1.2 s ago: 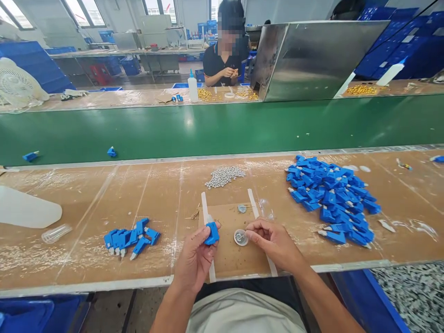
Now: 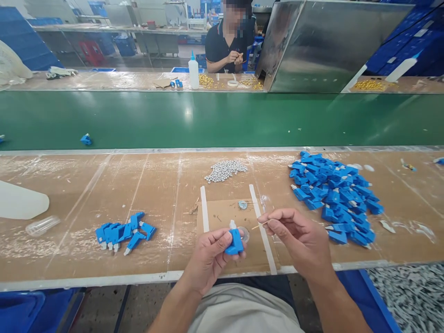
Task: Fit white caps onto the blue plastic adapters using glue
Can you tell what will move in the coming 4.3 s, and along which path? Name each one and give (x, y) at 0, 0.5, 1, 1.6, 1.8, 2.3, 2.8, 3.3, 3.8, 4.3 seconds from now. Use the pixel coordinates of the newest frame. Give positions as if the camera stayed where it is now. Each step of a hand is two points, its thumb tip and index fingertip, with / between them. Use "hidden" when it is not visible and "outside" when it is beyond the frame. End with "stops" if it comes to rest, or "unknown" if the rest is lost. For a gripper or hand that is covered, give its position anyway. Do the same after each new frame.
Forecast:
blue plastic adapter: (234, 240) (240, 246) (240, 247) (219, 239) (219, 236) (219, 237) (218, 227) (238, 229) (244, 238) (247, 243)
thin wooden glue stick: (258, 226) (249, 235) (243, 237) (238, 235) (238, 235) (238, 235) (238, 235) hidden hidden hidden
small white cap: hidden hidden hidden hidden hidden hidden (227, 184) (243, 216) (244, 226) (242, 233)
left hand: (232, 233)/(244, 235) (237, 236)/(249, 242) (236, 238)/(247, 246) (211, 226)/(221, 227) (211, 225)/(219, 225) (209, 223)/(217, 225) (209, 217)/(217, 216) (235, 217)/(237, 216) (235, 226)/(236, 232) (238, 230)/(235, 235)
right hand: (270, 221)/(267, 222) (261, 234)/(255, 233) (256, 238)/(250, 238) (247, 208)/(244, 206) (231, 187)/(229, 189) (224, 182)/(223, 186) (223, 182)/(225, 189) (246, 214)/(245, 223) (251, 227)/(247, 233) (256, 234)/(241, 238)

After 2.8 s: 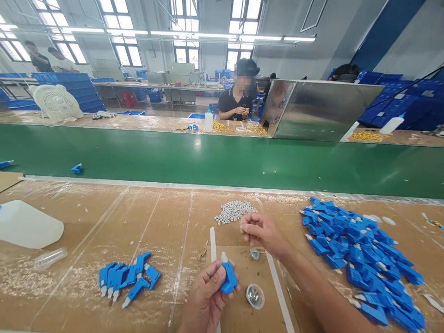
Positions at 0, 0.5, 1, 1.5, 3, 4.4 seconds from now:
blue plastic adapter: (228, 277) (251, 282) (260, 296) (264, 304) (185, 168) (185, 168)
blue plastic adapter: (372, 313) (372, 313) (372, 313) (372, 313) (367, 291) (235, 273)
thin wooden glue stick: (256, 295) hidden hidden hidden hidden (265, 286)
small white cap: (243, 228) (264, 272) (265, 285) (263, 293) hidden hidden
left hand: (226, 267)/(233, 266) (255, 272)/(256, 269) (254, 282)/(256, 291) (257, 288)/(254, 295) (313, 251)/(303, 244) (233, 268)/(236, 263)
right hand: (239, 225)/(240, 233) (268, 270)/(266, 281) (273, 287)/(269, 294) (279, 297)/(263, 300) (373, 298)/(361, 287) (262, 283)/(264, 290)

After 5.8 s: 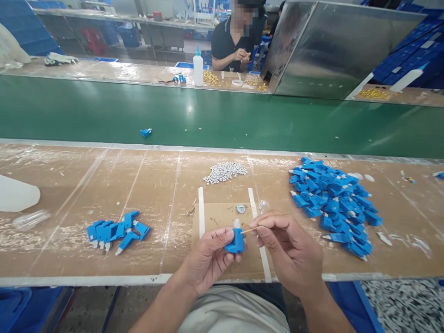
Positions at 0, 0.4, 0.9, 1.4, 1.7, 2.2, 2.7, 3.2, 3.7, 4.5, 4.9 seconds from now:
blue plastic adapter: (236, 240) (236, 240) (234, 240) (225, 238) (215, 232) (211, 227) (210, 225) (229, 222) (234, 237) (234, 242) (243, 248)
thin wooden glue stick: (250, 230) (247, 230) (246, 233) (243, 239) (236, 238) stops
small white cap: hidden hidden hidden hidden hidden hidden (238, 184) (247, 209) (246, 226) (241, 234) (253, 242)
left hand: (233, 231)/(241, 239) (233, 232)/(240, 239) (232, 233)/(239, 238) (223, 231)/(233, 231) (213, 225)/(221, 225) (209, 220)/(213, 219) (208, 217)/(213, 215) (227, 213)/(235, 214) (233, 224)/(234, 236) (236, 229)/(236, 240) (249, 235)/(245, 247)
right hand: (263, 230)/(258, 229) (258, 233)/(253, 233) (258, 238)/(252, 237) (249, 240)/(244, 243) (250, 191)/(250, 194) (235, 175)/(231, 179) (238, 180)/(235, 185) (248, 209)/(246, 211) (251, 227)/(246, 229) (251, 237)/(242, 241) (251, 249)/(261, 242)

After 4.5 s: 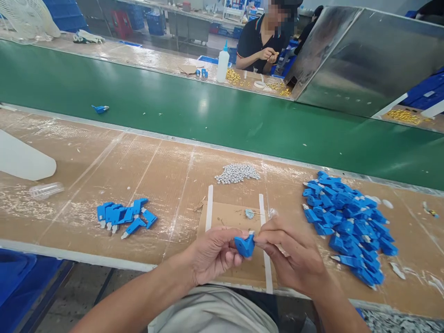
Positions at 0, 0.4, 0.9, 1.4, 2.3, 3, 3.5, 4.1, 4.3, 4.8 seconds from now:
blue plastic adapter: (245, 245) (257, 254) (256, 207) (236, 120) (212, 128) stops
blue plastic adapter: hidden hidden hidden hidden (279, 196) (229, 209) (239, 229) (249, 240) stops
thin wooden glue stick: (242, 241) (242, 241) (242, 241) (242, 241) (242, 241) (247, 240) (264, 237) (263, 231) (262, 231) (261, 235)
small white cap: (254, 239) (266, 249) hidden hidden hidden hidden hidden hidden hidden hidden
left hand: (248, 232)/(247, 243) (266, 242)/(258, 252) (266, 194)/(257, 204) (278, 138)/(275, 132) (291, 191)/(275, 186) (233, 209)/(230, 199) (241, 223)/(245, 225) (251, 234)/(260, 239) (250, 233)/(259, 239) (254, 236)/(262, 239)
right hand: (263, 243)/(255, 245) (264, 255)/(275, 250) (286, 228)/(288, 232) (343, 261)/(334, 269) (273, 244)/(270, 243) (249, 239)/(244, 241) (275, 231)/(267, 232) (277, 231)/(273, 229) (274, 233)/(270, 229) (272, 241)/(269, 240)

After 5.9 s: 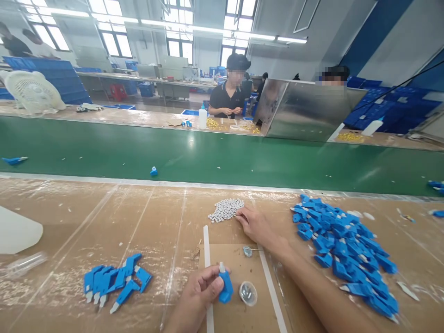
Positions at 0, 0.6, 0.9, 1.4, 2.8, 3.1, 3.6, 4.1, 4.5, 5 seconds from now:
blue plastic adapter: (225, 286) (222, 285) (243, 274) (260, 290) (281, 309) (282, 300) (233, 203) (224, 167) (206, 182) (206, 182)
blue plastic adapter: hidden hidden hidden hidden hidden hidden hidden hidden (326, 244) (310, 230)
small white cap: hidden hidden (255, 243) (263, 264) (279, 284) (277, 281) hidden hidden hidden hidden
left hand: (225, 280)/(231, 276) (219, 277)/(224, 272) (235, 261)/(241, 251) (251, 265)/(260, 270) (277, 283)/(275, 295) (276, 279)/(275, 293) (241, 198)/(239, 202) (236, 163)/(230, 159) (269, 217)/(266, 202) (285, 277)/(281, 256)
right hand: (240, 217)/(237, 220) (235, 221)/(236, 223) (257, 242)/(255, 247) (267, 264)/(263, 269) (278, 284)/(289, 277) (276, 287)/(282, 275) (281, 263)/(286, 274) (361, 290)/(358, 304) (329, 241)/(321, 235) (320, 238)/(307, 232)

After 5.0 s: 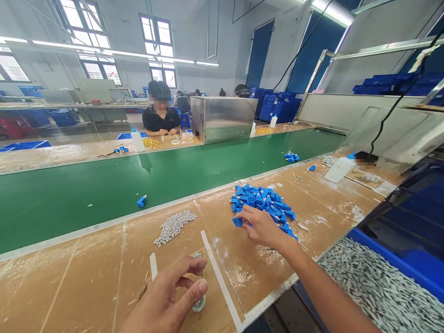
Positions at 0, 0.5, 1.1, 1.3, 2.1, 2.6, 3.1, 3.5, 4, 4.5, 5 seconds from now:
blue plastic adapter: (238, 221) (214, 306) (158, 308) (157, 311) (157, 303) (182, 307) (191, 312) (191, 314) (172, 309) (160, 312) (162, 315)
thin wooden glue stick: hidden hidden (204, 298) (204, 299) (202, 298) (211, 283) (197, 290) (197, 296) (203, 289) (198, 308) (198, 308)
left hand: (203, 279)/(206, 259) (217, 294)/(220, 298) (159, 305)/(162, 294) (159, 304)/(162, 293) (155, 301)/(159, 289) (178, 297)/(186, 293) (187, 297)/(196, 298) (187, 298)/(197, 299) (168, 300)/(176, 299) (159, 302)/(165, 300) (157, 305)/(164, 303)
right hand: (245, 225)/(237, 224) (237, 307)/(221, 309) (204, 292)/(202, 291) (202, 290)/(202, 295) (208, 300)/(203, 309) (216, 269)/(215, 277) (205, 281)/(200, 286) (204, 288)/(198, 294) (209, 279)/(206, 286) (199, 247)/(200, 249) (181, 238)/(180, 244)

